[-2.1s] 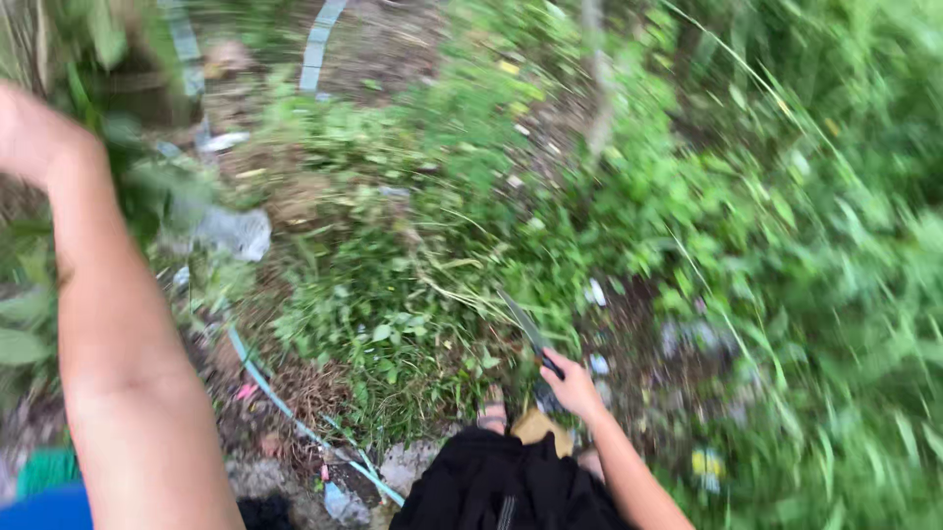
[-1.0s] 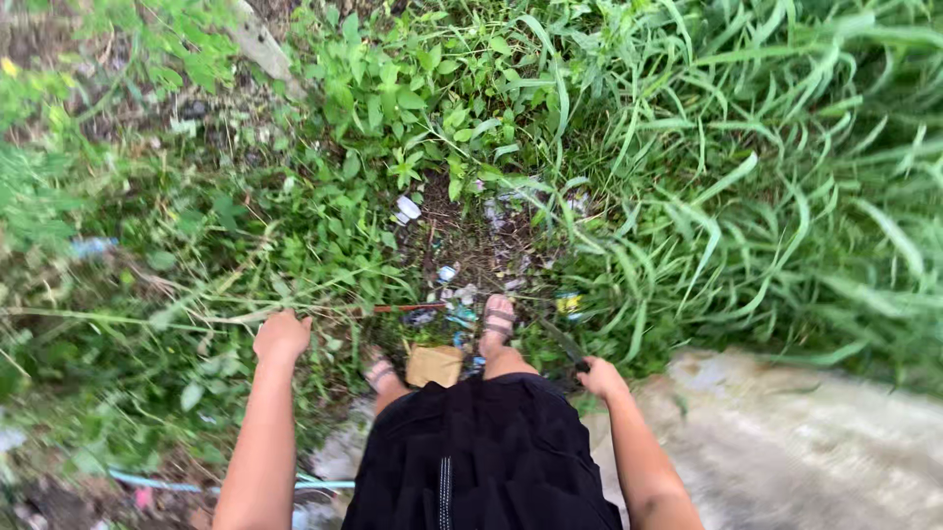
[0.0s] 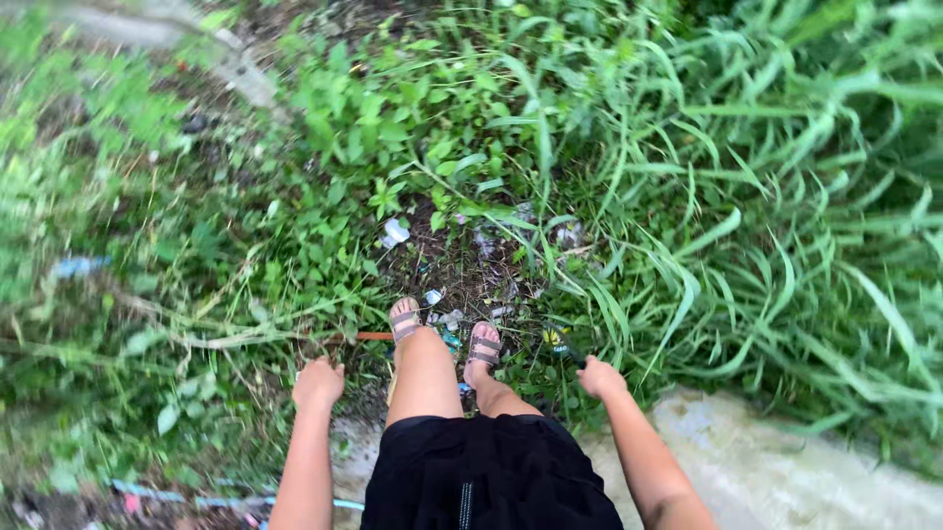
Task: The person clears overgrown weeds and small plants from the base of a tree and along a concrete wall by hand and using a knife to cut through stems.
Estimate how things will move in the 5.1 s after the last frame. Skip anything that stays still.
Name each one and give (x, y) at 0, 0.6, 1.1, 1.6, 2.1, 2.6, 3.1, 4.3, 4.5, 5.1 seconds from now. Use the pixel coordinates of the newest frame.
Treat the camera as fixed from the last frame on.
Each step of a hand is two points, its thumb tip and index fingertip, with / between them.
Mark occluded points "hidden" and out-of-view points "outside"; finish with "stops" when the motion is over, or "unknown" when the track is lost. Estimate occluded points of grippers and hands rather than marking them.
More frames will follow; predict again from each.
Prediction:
large knife with black handle: (567, 349) (562, 403) (579, 416) (725, 338) (533, 412) (529, 428) (591, 344) (559, 435) (560, 430) (561, 423)
bunch of long grass stems: hidden hidden hidden hidden hidden hidden hidden (608, 393) (593, 390) (586, 387)
left hand: (343, 365)/(327, 367) (487, 243)/(490, 240) (519, 317)/(531, 310) (523, 333)/(529, 319) (534, 335)/(536, 330) (552, 366)/(552, 365) (529, 377)/(530, 375) (579, 404)/(580, 404) (580, 402)/(582, 402) (575, 401)/(575, 397)
right hand: (572, 369)/(584, 360) (553, 411)/(541, 421) (590, 409)/(587, 404) (727, 383)/(727, 358) (521, 423)/(520, 425) (522, 418)/(520, 420) (567, 343)/(562, 343) (545, 431)/(543, 437) (543, 433)/(542, 432) (544, 420)/(553, 422)

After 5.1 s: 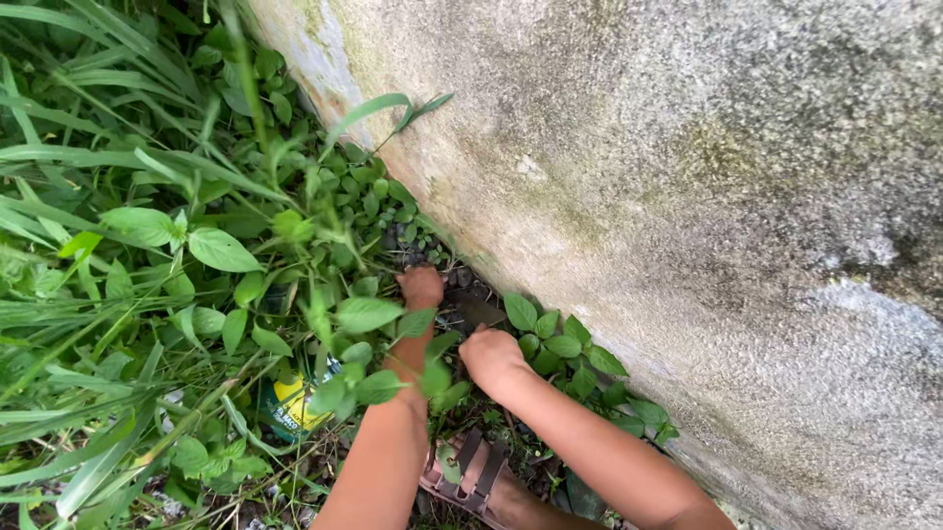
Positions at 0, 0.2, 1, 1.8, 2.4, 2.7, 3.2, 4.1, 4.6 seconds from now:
large knife with black handle: (476, 312) (479, 314) (468, 313) (369, 405) (400, 403) (392, 386) (419, 357) (438, 309) hidden
bunch of long grass stems: (398, 271) (397, 276) (373, 281) (232, 197) (350, 258) (319, 274) (324, 300) (330, 319) (248, 342)
left hand: (436, 272)/(431, 274) (445, 279)/(432, 278) (416, 277)/(417, 279) (275, 192)/(265, 199) (382, 262)/(371, 248) (362, 281)/(355, 280) (364, 283)/(360, 285) (367, 293)/(357, 313) (281, 321)/(278, 344)
right hand: (485, 353)/(482, 328) (481, 358)/(480, 353) (459, 363)/(458, 355) (403, 466)/(385, 414) (396, 434)/(402, 420) (404, 420)/(406, 390) (441, 397)/(441, 364) (444, 334)/(448, 328) (461, 344)/(459, 329)

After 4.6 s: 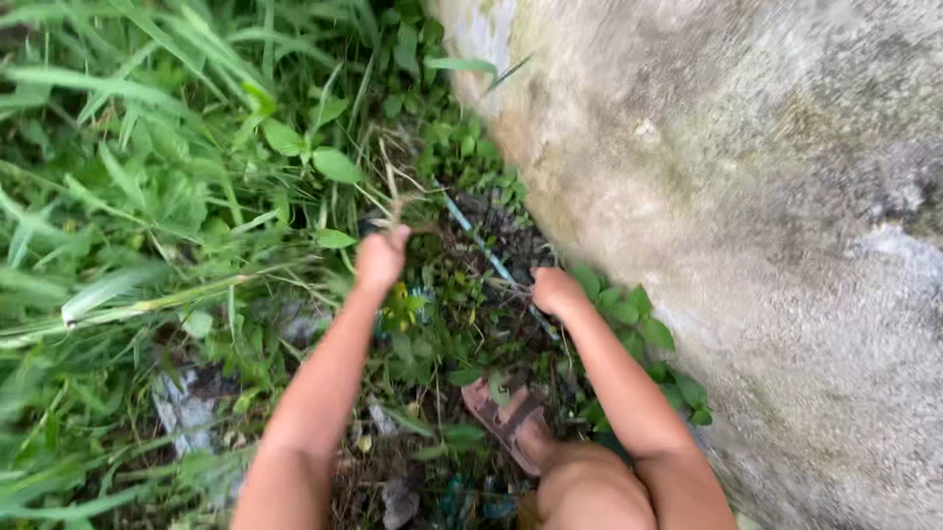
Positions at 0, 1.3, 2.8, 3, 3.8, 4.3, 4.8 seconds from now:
large knife with black handle: hidden (438, 287) (360, 237) (349, 231) (391, 235) (408, 242) (418, 247)
bunch of long grass stems: (376, 240) (293, 248) (213, 389) outside (304, 246) (304, 252) (313, 263)
left hand: (402, 231)/(392, 252) (323, 237)/(311, 264) (253, 407)/(248, 422) outside/(13, 514) (349, 235)/(347, 235) (337, 233)/(334, 231) (357, 252)/(339, 263)
right hand: (535, 291)/(534, 281) (477, 297)/(474, 266) (380, 260)/(405, 258) (369, 251)/(396, 250) (423, 246)/(427, 246) (444, 256)/(450, 255) (444, 264)/(462, 261)

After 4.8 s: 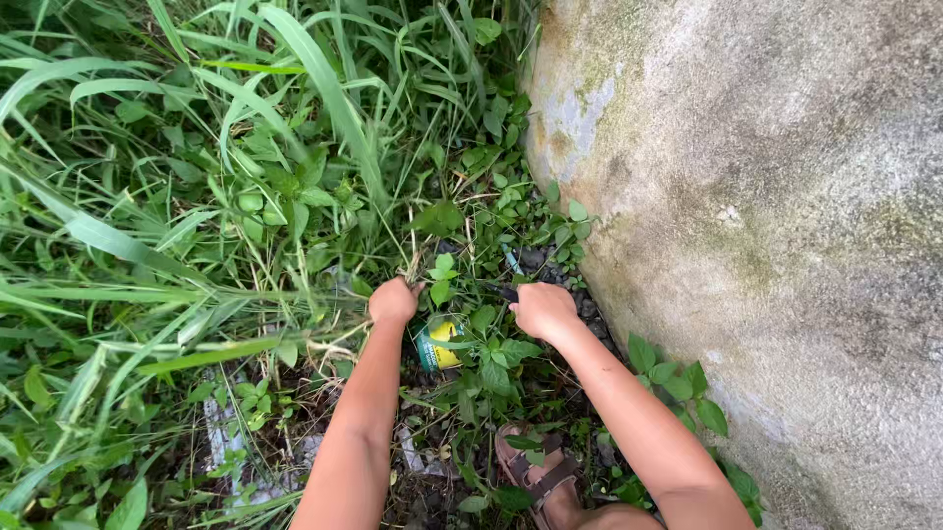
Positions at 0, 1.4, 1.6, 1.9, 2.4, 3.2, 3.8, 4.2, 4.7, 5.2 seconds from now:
large knife with black handle: (491, 291) (387, 124) (341, 239) (297, 352) (85, 285) outside outside outside outside hidden
bunch of long grass stems: (380, 291) (45, 519) (29, 516) (23, 514) outside hidden outside hidden hidden hidden
left hand: (422, 288)/(402, 295) (103, 517)/(85, 522) (89, 509)/(68, 519) (68, 510)/(53, 517) outside outside outside unknown
right hand: (512, 311)/(529, 311) (456, 172)/(476, 181) outside (326, 365)/(338, 365) (171, 371)/(213, 376) outside outside outside outside unknown

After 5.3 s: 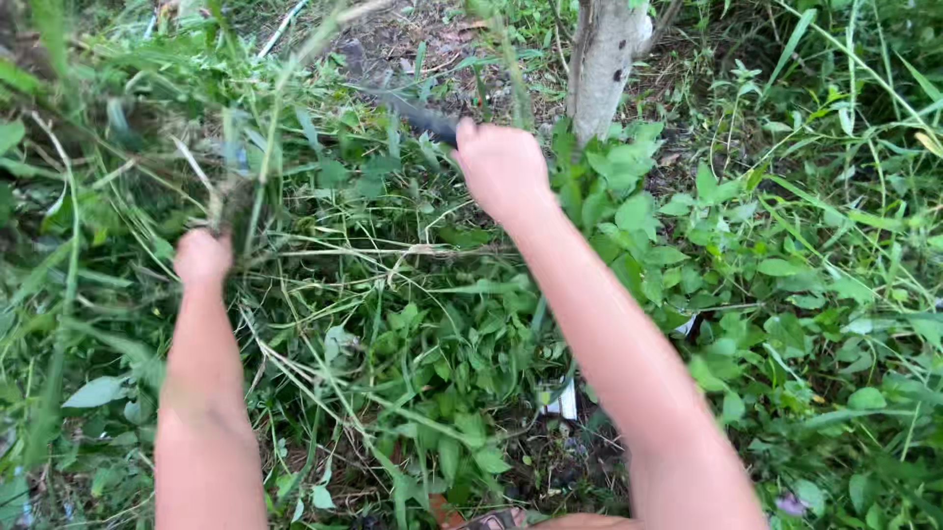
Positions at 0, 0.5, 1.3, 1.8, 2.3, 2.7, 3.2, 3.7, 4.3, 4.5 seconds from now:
large knife with black handle: (417, 116) (513, 379) (404, 257) (348, 195) (723, 313) (740, 457) (712, 472) (716, 484) (576, 298) (603, 319)
bunch of long grass stems: (221, 213) (279, 207) (283, 249) (283, 249) (283, 249) (283, 249) (283, 249) (283, 249) hidden hidden
long green grass stalk: hidden (544, 279) (544, 279) (599, 274) (618, 286) (629, 294) (629, 292) (616, 240) (269, 159) (258, 156)
left hand: (229, 226)/(213, 235) (279, 231)/(242, 210) (370, 284)/(357, 277) (425, 266)/(415, 238) (566, 293)/(563, 292) (582, 293)/(590, 283) (582, 279)/(587, 276) (566, 227)/(572, 226) (253, 143)/(260, 145) (317, 173)/(315, 175)
right hand: (458, 154)/(480, 139) (560, 377)/(566, 363) (718, 359)/(724, 368) (383, 264)/(386, 237) (755, 360)/(757, 341) outside/(814, 528) outside/(770, 529) outside (607, 365)/(610, 347) (465, 365)/(476, 361)

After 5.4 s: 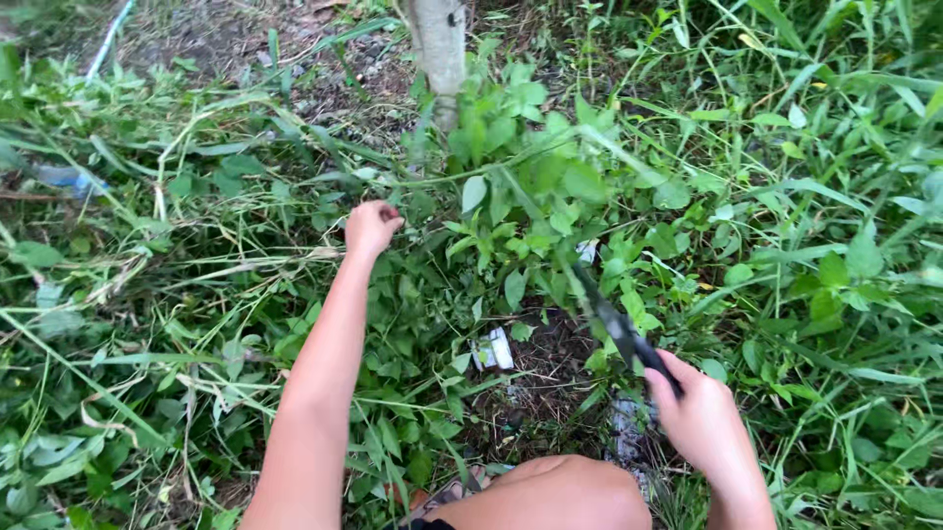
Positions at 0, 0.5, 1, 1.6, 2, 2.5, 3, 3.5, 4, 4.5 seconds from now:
large knife with black handle: (616, 327) (615, 55) (677, 301) (634, 361) hidden hidden hidden (674, 342) (510, 133) (645, 275)
broad-leaved weed clump: (523, 162) (546, 121) (553, 129) (496, 161) (473, 164) (460, 170) (422, 185) (473, 168) (474, 115) (541, 121)
left hand: (404, 223)/(395, 218) (473, 322)/(472, 317) (576, 306)/(582, 299) (567, 276)/(577, 259) (570, 288)/(574, 273) (562, 299)/(558, 288) (557, 306)/(545, 298) (563, 377)/(571, 353) (466, 363)/(470, 329) (565, 316)/(572, 307)
right hand: (641, 376)/(647, 355) (620, 101)/(627, 87) (682, 333)/(690, 323) (636, 378)/(646, 377) (622, 359)/(620, 362) (610, 355)/(611, 356) (603, 348)/(606, 347) (692, 365)/(701, 368) (520, 150)/(525, 151) (671, 296)/(675, 298)

